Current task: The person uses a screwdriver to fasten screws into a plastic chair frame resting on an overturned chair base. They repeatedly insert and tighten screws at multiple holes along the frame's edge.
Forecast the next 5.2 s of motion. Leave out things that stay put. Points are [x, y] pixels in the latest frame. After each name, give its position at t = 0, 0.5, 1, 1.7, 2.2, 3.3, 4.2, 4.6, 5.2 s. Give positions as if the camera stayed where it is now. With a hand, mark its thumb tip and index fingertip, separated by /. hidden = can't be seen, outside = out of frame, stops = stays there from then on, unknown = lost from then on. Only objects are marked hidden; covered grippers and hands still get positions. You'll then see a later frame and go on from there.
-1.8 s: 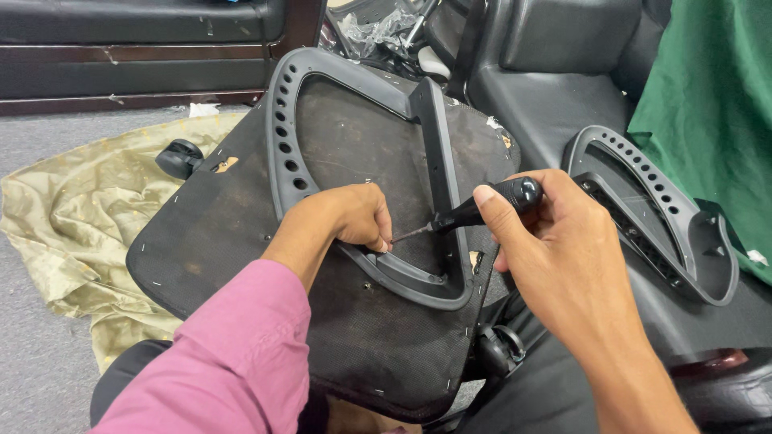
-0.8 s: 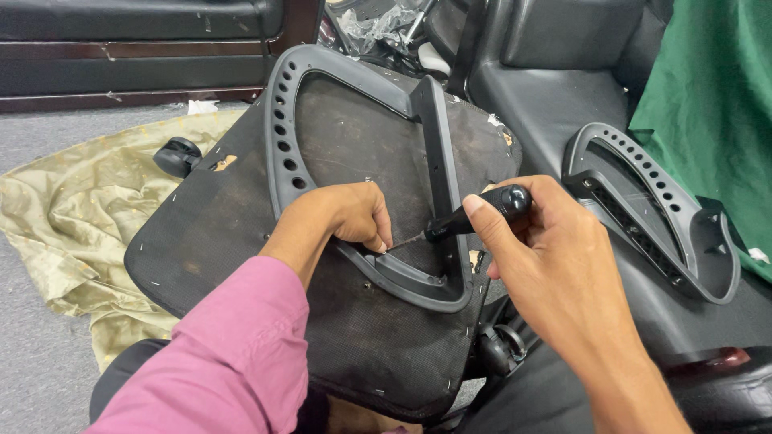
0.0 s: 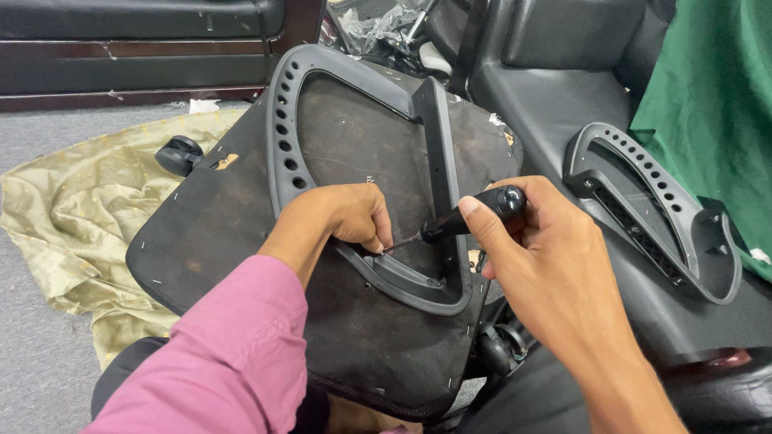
black-handled screwdriver: [456, 222] [451, 222] [429, 216] [407, 212] [417, 211] [457, 249] [456, 234] [452, 244] [463, 230]
gray plastic armrest frame with holes: [440, 165] [441, 166] [439, 154] [438, 141] [438, 143] [441, 164] [441, 165] [439, 165] [437, 171]
left hand: [379, 252]/[391, 248] [376, 254]/[391, 251] [375, 256]/[389, 251] [375, 257]/[383, 251] [378, 258]/[386, 252] [374, 255]/[385, 250] [371, 253]/[381, 250] [365, 262]/[372, 248] [370, 268]/[369, 261]
right hand: [467, 207]/[484, 212] [456, 209]/[482, 206] [439, 225]/[436, 179] [412, 215]/[396, 164] [422, 215]/[434, 175] [491, 261]/[482, 210] [491, 252]/[502, 216] [477, 261]/[493, 238] [492, 239]/[501, 206]

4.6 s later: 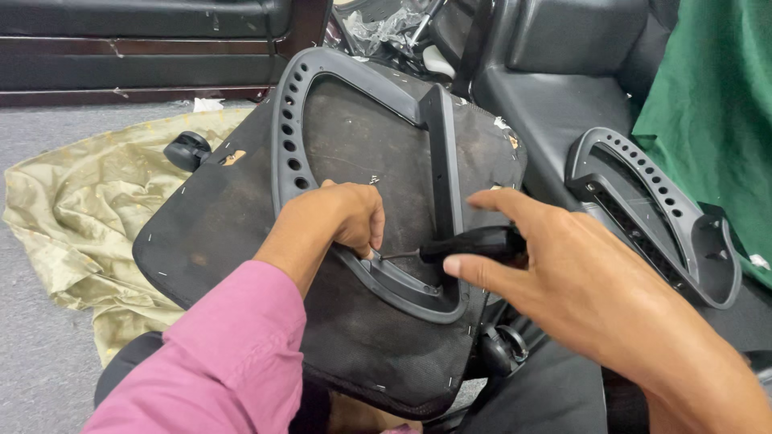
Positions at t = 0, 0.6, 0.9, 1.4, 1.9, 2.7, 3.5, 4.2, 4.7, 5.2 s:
black-handled screwdriver: [456, 247] [468, 234] [495, 220] [483, 224] [483, 226] [488, 222] [474, 230] [472, 220] [462, 224] [455, 217]
left hand: [368, 262]/[375, 249] [373, 268]/[371, 261] [395, 253]/[392, 245] [403, 261]/[405, 256] [403, 263]/[405, 257] [405, 259]/[404, 249] [399, 260]/[403, 257] stops
right hand: [481, 265]/[497, 241] [497, 243]/[506, 210] [528, 230]/[536, 195] [520, 230]/[537, 216] [505, 212]/[527, 234] [519, 229]/[526, 200] [523, 247]/[490, 197] [500, 235]/[505, 215] [475, 239]/[481, 202] [459, 233]/[499, 208]

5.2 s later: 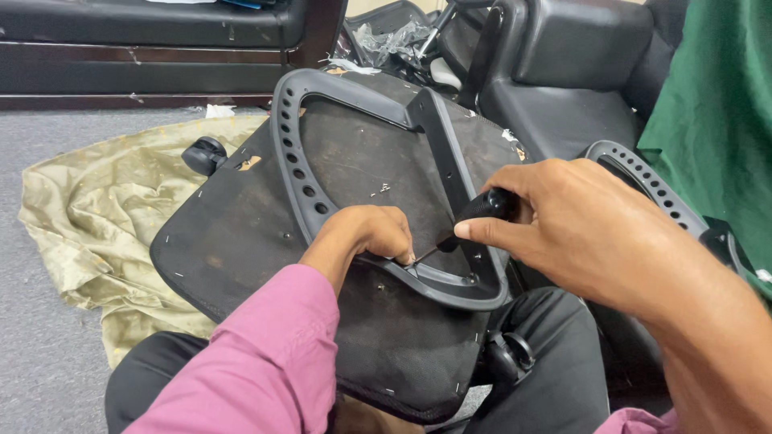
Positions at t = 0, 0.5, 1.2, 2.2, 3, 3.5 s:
black-handled screwdriver: [466, 222] [460, 239] [474, 236] [468, 239] [497, 237] [480, 248]
left hand: [406, 264]/[410, 260] [406, 264]/[407, 261] [408, 262]/[413, 257] [406, 262]/[409, 259] [382, 193]/[383, 185] [326, 170]/[331, 168]
right hand: [470, 237]/[508, 215] [452, 259]/[463, 228] [448, 245]/[440, 233] [466, 258]/[470, 229] [491, 242]/[513, 238] [478, 251]/[492, 244]

